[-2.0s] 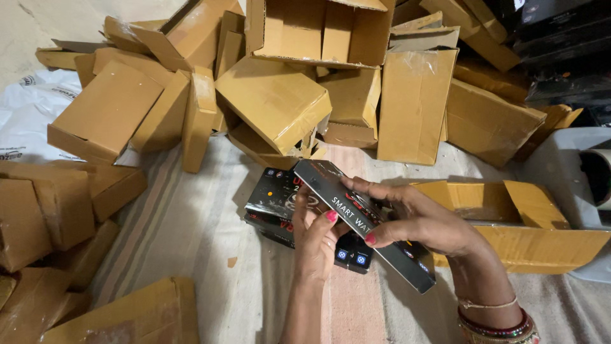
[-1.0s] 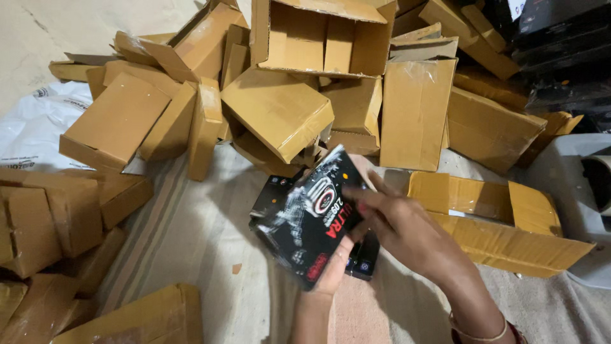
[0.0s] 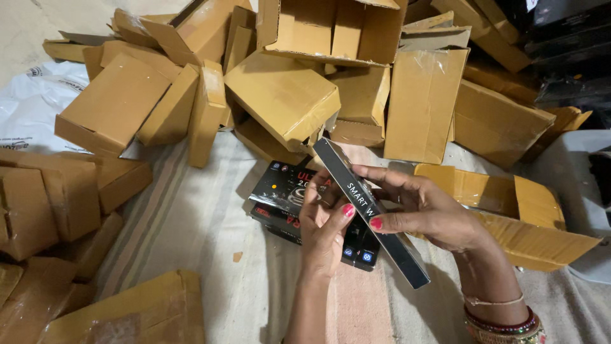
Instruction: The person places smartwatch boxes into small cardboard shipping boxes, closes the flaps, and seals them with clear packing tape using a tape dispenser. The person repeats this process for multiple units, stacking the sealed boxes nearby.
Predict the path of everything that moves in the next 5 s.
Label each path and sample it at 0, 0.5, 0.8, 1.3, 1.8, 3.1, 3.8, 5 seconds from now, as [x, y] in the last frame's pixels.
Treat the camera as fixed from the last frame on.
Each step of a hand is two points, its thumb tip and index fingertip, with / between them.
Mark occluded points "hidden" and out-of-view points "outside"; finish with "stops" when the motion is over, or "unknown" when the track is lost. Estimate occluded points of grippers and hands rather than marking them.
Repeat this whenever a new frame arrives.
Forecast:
black smartwatch box: [370, 212] [370, 213] [373, 207] [373, 205] [375, 205] [381, 192] [369, 198] [398, 185]
left hand: [351, 207]/[331, 168] [350, 208]/[331, 168] [328, 212]/[321, 167] [324, 217]/[320, 171] [319, 223]/[321, 180] [337, 215]/[321, 168] [339, 207]/[324, 170] [363, 193]/[375, 171]
right hand: [374, 226]/[355, 174] [377, 224]/[357, 174] [402, 197]/[377, 168] [414, 191]/[380, 166] [429, 192]/[386, 164] [435, 166]/[412, 166] [393, 194]/[374, 166] [440, 184]/[438, 152]

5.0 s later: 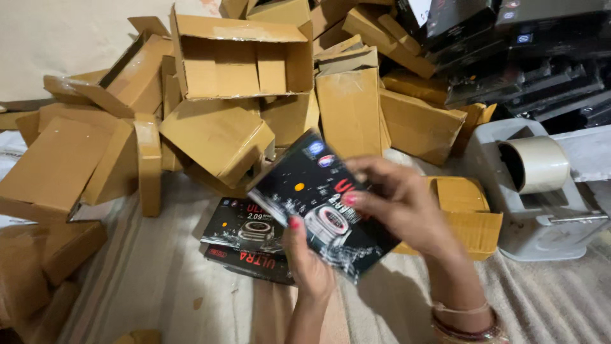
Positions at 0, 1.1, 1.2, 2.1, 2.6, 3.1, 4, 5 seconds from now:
black smartwatch box: [323, 205] [392, 145] [379, 162] [372, 181] [384, 225] [406, 229] [396, 238] [387, 240]
small yellow-brown cardboard shipping box: [441, 216] [419, 243] [411, 247] [405, 242] [411, 250] [413, 250] [415, 245] [410, 239]
left hand: [293, 219]/[306, 194] [392, 278]/[371, 254] [386, 276]/[348, 264] [361, 242]/[355, 215] [367, 217]/[367, 219] [348, 220]/[349, 214] [338, 216]/[319, 199] [333, 220]/[323, 197]
right hand: [355, 199]/[349, 170] [440, 148]/[433, 116] [429, 158]/[423, 126] [428, 179]/[414, 163] [422, 213]/[397, 192] [428, 209]/[384, 177] [414, 223]/[391, 215] [401, 252]/[364, 199]

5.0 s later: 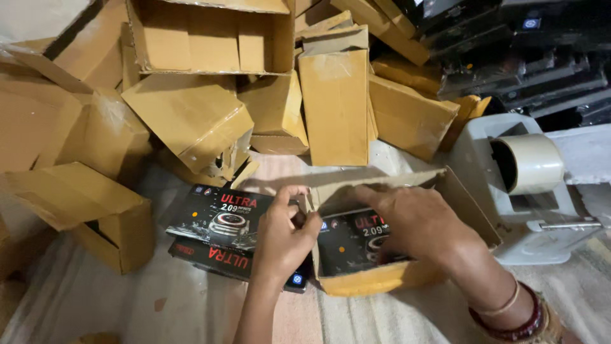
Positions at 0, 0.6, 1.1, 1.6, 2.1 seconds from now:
black smartwatch box: [372, 239] [385, 228] [386, 221] hidden hidden
left hand: [315, 217]/[306, 191] [355, 234]/[347, 209] [357, 258]/[329, 200] [342, 242]/[332, 231] [335, 237]/[328, 233]
right hand: [386, 253]/[351, 195] [392, 239]/[360, 187] [414, 207]/[423, 209] [446, 237]/[448, 213] [433, 229]/[431, 213]

